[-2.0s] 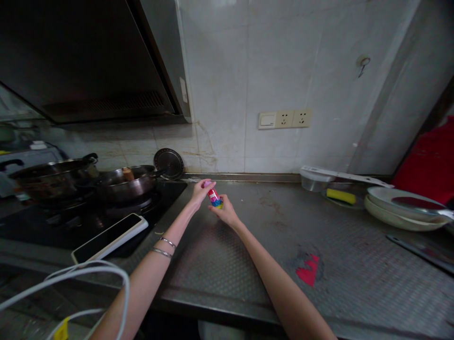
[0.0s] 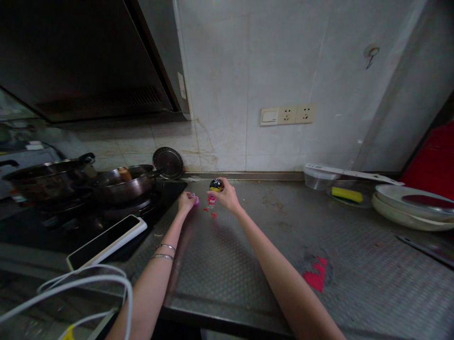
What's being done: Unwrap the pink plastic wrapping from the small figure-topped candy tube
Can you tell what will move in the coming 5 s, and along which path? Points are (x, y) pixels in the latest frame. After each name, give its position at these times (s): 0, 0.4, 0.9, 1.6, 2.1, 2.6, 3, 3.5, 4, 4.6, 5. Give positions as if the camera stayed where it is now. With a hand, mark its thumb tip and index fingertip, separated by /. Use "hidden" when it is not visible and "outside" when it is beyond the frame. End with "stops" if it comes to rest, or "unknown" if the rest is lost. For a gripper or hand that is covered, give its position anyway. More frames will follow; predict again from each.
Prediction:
clear tube with colorful contents: (214, 192) (216, 189) (222, 182) (224, 182) (228, 182) (227, 182) (226, 182) (223, 183) stops
left hand: (196, 198)/(191, 195) (196, 193)/(200, 191) (211, 202)/(212, 199) (215, 199)/(217, 188) (216, 193)/(216, 194) (210, 193)/(207, 200) (216, 197)/(219, 191) (216, 195)/(217, 196) (216, 192)/(215, 194) (211, 195)/(211, 199) (211, 197)/(213, 193)
right hand: (211, 191)/(216, 180) (213, 189)/(219, 179) (219, 181)/(226, 171) (226, 179)/(229, 172) (230, 178)/(232, 174) unknown

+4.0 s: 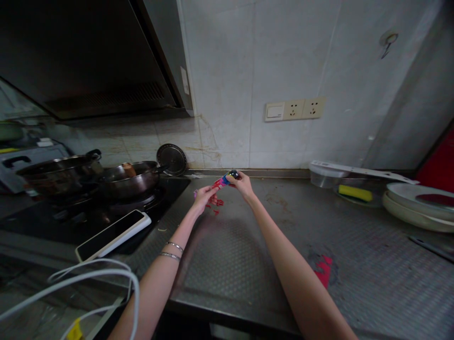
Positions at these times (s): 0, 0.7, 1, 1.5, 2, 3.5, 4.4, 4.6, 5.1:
clear tube with colorful contents: (226, 180) (225, 181) (224, 179) (225, 179) (229, 178) (216, 185) (209, 182) (208, 181) (217, 181)
left hand: (218, 189)/(218, 190) (213, 191)/(214, 195) (213, 193)/(215, 189) (214, 195)/(218, 190) (211, 196)/(214, 194) (218, 187)/(222, 190) (213, 185)/(215, 185) (211, 185)/(213, 183) (218, 189)/(224, 185)
right hand: (227, 177)/(229, 174) (224, 179)/(229, 169) (225, 178)/(229, 169) (226, 178)/(227, 172) (228, 176)/(235, 168) (219, 209)/(220, 192) (220, 209)/(216, 198) (220, 209)/(216, 197) (218, 211)/(219, 190)

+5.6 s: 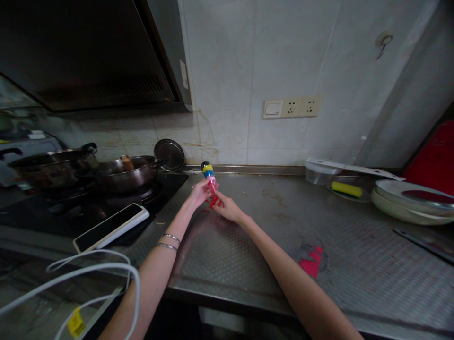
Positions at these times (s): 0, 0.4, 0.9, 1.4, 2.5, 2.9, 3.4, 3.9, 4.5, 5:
clear tube with colorful contents: (209, 176) (206, 174) (217, 178) (210, 176) (212, 177) (205, 174) (214, 178) (217, 180) (206, 175) (219, 180)
left hand: (210, 179)/(215, 177) (210, 180)/(211, 177) (217, 183)/(224, 182) (211, 180)/(215, 179) (213, 181)/(217, 180) (209, 178)/(209, 177) (217, 182)/(222, 182) (217, 184)/(222, 183) (208, 180)/(210, 180) (219, 184)/(226, 185)
right hand: (215, 208)/(211, 191) (217, 207)/(214, 190) (216, 203)/(218, 183) (217, 208)/(214, 190) (217, 207)/(214, 190) (217, 206)/(216, 190) (216, 204)/(221, 183) (217, 208)/(216, 188) (218, 207)/(216, 191) (219, 206)/(222, 186)

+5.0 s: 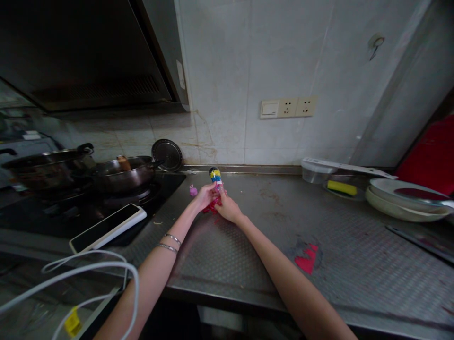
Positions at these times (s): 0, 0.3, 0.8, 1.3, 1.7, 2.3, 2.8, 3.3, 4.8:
clear tube with colorful contents: (216, 179) (215, 180) (208, 178) (209, 176) (208, 177) (216, 182) (212, 181) (204, 176) (206, 177)
left hand: (216, 183)/(223, 185) (215, 185)/(221, 186) (209, 181)/(212, 182) (213, 185)/(212, 177) (213, 186)/(212, 181) (219, 185)/(222, 186) (214, 183)/(216, 185) (208, 180)/(208, 178) (207, 180)/(209, 178)
right hand: (216, 206)/(219, 186) (216, 207)/(216, 190) (217, 205)/(213, 192) (219, 201)/(218, 204) (218, 200)/(218, 204) (217, 204)/(219, 186) (218, 206)/(214, 189) (219, 202)/(214, 197) (216, 200)/(211, 197)

